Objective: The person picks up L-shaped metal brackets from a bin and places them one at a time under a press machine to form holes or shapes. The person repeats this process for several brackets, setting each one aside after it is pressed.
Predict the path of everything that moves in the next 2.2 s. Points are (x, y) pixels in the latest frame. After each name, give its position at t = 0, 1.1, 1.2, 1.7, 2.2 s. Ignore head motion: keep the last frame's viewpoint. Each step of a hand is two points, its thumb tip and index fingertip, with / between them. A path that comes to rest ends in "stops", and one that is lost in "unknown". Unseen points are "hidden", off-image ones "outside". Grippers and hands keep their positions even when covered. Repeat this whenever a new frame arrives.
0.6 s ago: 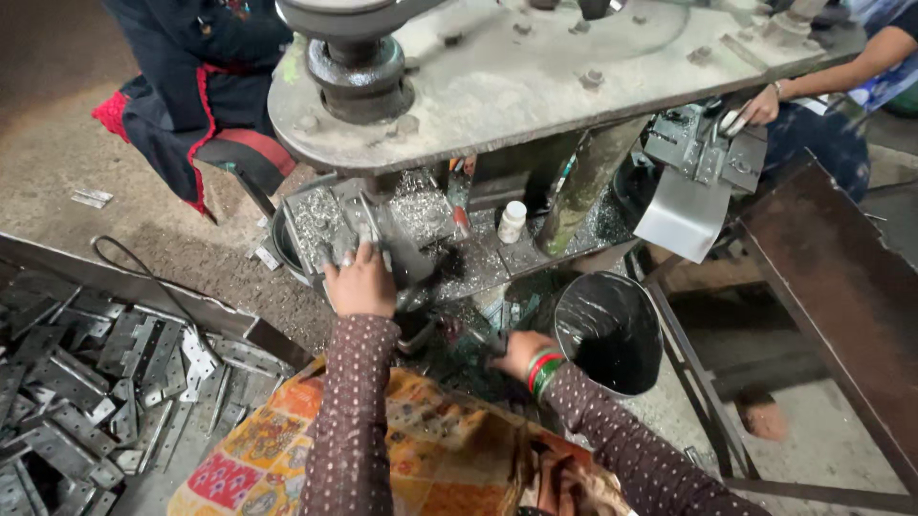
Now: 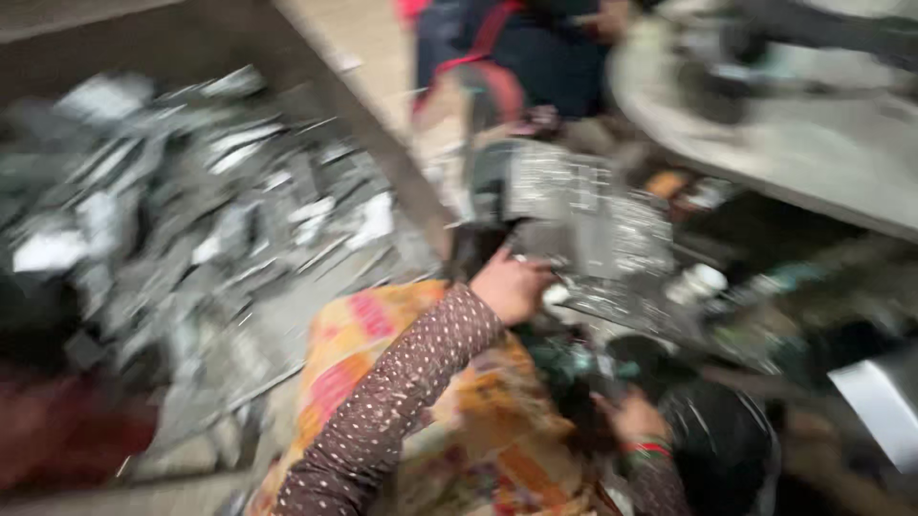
left hand: (537, 291)/(542, 280) (239, 274)/(219, 272) (243, 279)/(219, 272) (320, 303)/(301, 286) (311, 295)/(278, 279)
right hand: (594, 394)/(622, 393) (630, 405)/(659, 399) (632, 407)/(660, 399) (628, 400)/(655, 393) (630, 408)/(656, 402)

